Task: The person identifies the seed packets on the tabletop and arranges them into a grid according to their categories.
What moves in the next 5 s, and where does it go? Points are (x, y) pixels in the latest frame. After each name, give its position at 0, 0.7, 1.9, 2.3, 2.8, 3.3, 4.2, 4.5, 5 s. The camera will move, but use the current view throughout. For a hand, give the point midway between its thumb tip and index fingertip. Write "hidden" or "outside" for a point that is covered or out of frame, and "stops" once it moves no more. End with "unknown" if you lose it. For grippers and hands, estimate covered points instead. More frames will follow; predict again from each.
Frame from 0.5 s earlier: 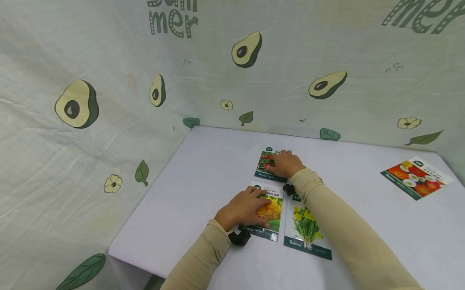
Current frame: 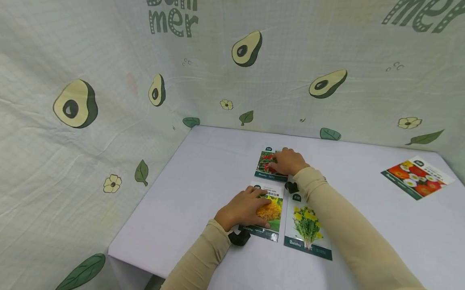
seed packet with red, orange and white daisies: (416, 177) (416, 177) (416, 177) (416, 177) (416, 177) (419, 175) (418, 174) (417, 174) (406, 172)
right hand: (274, 162) (287, 157) (344, 165) (363, 166) (387, 171) (397, 174) (401, 175) (402, 177) (391, 175)

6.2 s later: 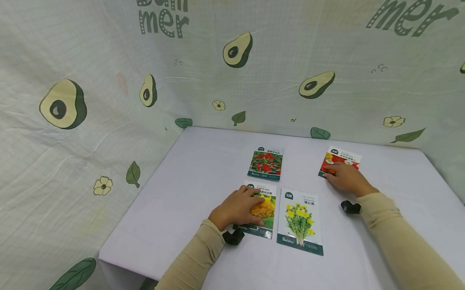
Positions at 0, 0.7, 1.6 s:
seed packet with red, orange and white daisies: (340, 164) (316, 165) (303, 167)
right hand: (331, 174) (307, 177) (294, 180)

